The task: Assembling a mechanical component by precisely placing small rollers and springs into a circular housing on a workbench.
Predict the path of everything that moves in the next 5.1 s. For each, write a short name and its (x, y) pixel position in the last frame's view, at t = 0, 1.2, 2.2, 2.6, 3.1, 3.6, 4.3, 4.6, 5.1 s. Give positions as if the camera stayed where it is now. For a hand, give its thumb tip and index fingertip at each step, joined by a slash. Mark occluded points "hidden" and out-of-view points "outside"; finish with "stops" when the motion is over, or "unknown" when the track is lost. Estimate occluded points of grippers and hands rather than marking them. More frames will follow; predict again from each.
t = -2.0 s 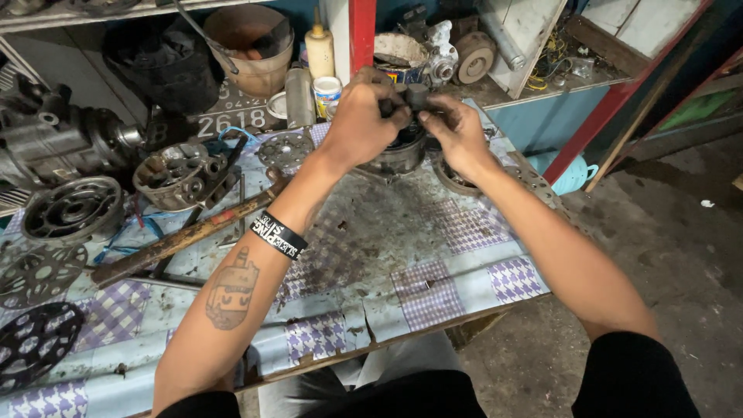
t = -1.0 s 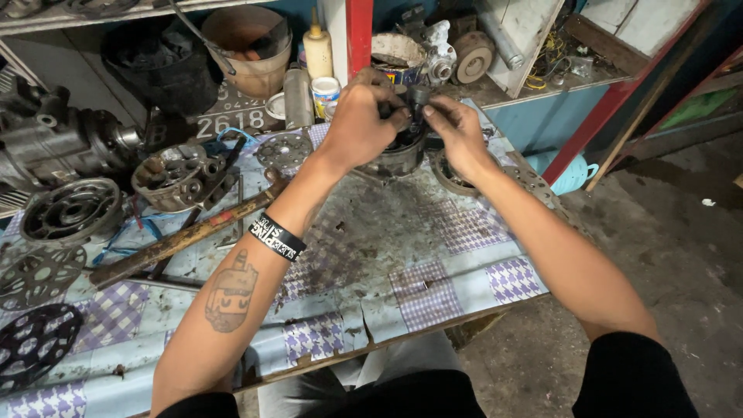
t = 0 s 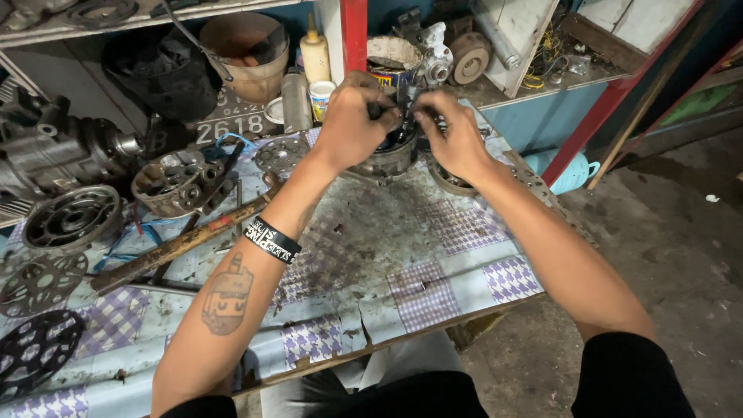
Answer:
right hand: (418, 115)/(416, 106) (423, 123)/(413, 120) (424, 121)/(422, 108) (412, 121)/(420, 89) (407, 121)/(418, 90) (415, 127)/(423, 95) (419, 123)/(411, 124) (417, 125)/(411, 126) (410, 122)/(410, 87)

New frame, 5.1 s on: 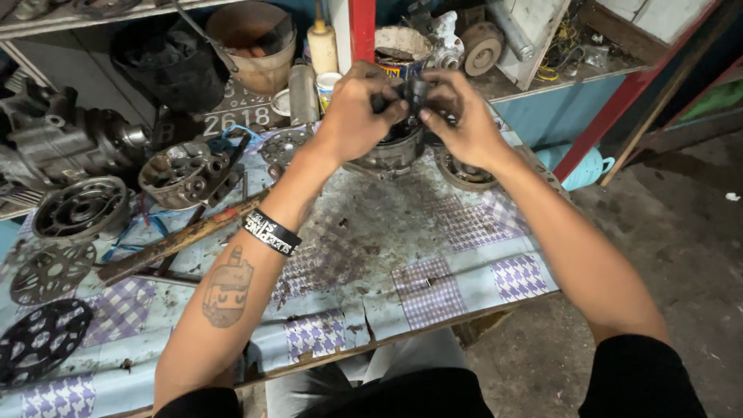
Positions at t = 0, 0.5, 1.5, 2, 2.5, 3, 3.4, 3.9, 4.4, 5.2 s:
left hand: (406, 106)/(400, 109) (407, 107)/(402, 110) (407, 109)/(399, 101) stops
right hand: (422, 114)/(422, 78) (422, 111)/(432, 78) (415, 117)/(416, 107) (422, 117)/(417, 112) (421, 121)/(415, 109) (417, 121)/(412, 111) (418, 123)/(411, 113) (416, 117)/(410, 110) (418, 110)/(437, 78) (421, 102)/(420, 73)

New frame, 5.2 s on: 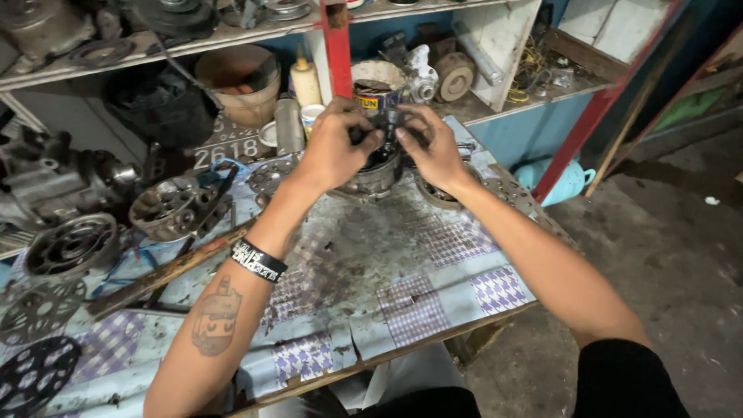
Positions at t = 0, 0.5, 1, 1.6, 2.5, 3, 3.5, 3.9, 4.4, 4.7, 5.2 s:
right hand: (398, 131)/(396, 105) (404, 136)/(400, 128) (407, 139)/(400, 133) (400, 140)/(394, 134) (399, 137)/(395, 135) (398, 134)/(395, 130) (400, 132)/(397, 130) (395, 131)/(393, 130) (394, 128)/(392, 129) (396, 130)/(396, 120) (397, 127)/(397, 104)

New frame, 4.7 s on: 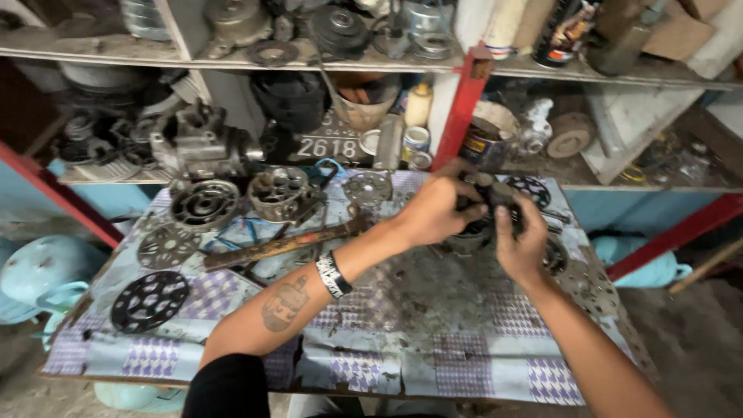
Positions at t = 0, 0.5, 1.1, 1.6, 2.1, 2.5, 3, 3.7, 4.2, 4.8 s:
left hand: (485, 211)/(483, 202) (488, 211)/(490, 202) (496, 208)/(498, 199) (499, 208)/(499, 201) (495, 204)/(493, 199) (490, 205)/(494, 198) (489, 202)/(493, 197) (493, 205)/(492, 197) (490, 205)/(487, 198) (489, 198)/(486, 192)
right hand: (500, 206)/(503, 194) (504, 206)/(511, 184) (508, 204)/(521, 186) (511, 205)/(521, 184) (502, 209)/(518, 193) (503, 207)/(511, 203) (508, 205)/(511, 202) (511, 214)/(496, 205) (508, 212)/(507, 205) (507, 209)/(509, 205)

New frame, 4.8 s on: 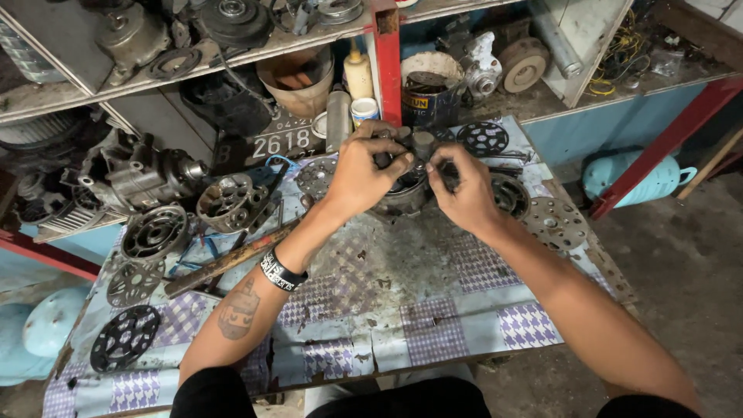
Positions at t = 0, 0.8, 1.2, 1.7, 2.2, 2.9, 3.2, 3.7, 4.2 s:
small dark metal piston: (423, 146) (433, 143) (432, 140) (433, 143) (434, 140) (434, 141) (438, 141) (442, 141) (442, 148)
round metal rotor plate with shaft: (392, 163) (407, 160) stops
left hand: (409, 158)/(406, 152) (427, 160)/(422, 153) (422, 159)/(421, 151) (423, 160)/(421, 151) (424, 159)/(423, 151) (424, 157)/(422, 148) (424, 159)/(425, 148) (421, 163)/(423, 152) (426, 169)/(428, 155)
right hand: (433, 165)/(434, 160) (438, 160)/(458, 134) (439, 158)/(450, 148) (446, 153)/(457, 140) (437, 158)/(455, 138) (438, 156)/(458, 138) (439, 155)/(458, 137) (447, 153)/(459, 136) (451, 154)/(457, 134)

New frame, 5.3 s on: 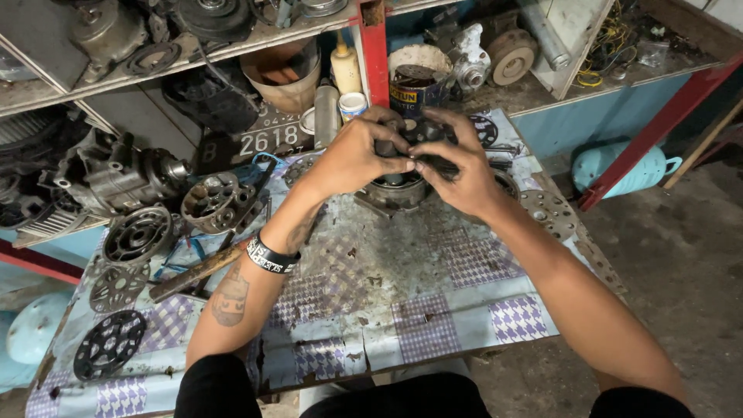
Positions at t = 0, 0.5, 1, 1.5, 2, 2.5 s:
left hand: (414, 167)/(411, 150) (416, 181)/(420, 147) (423, 180)/(428, 116) (409, 185)/(417, 122) stops
right hand: (417, 159)/(412, 145) (418, 163)/(418, 151) (419, 164)/(422, 150) (422, 156)/(428, 148) (427, 146)/(430, 139) (429, 147)/(429, 144)

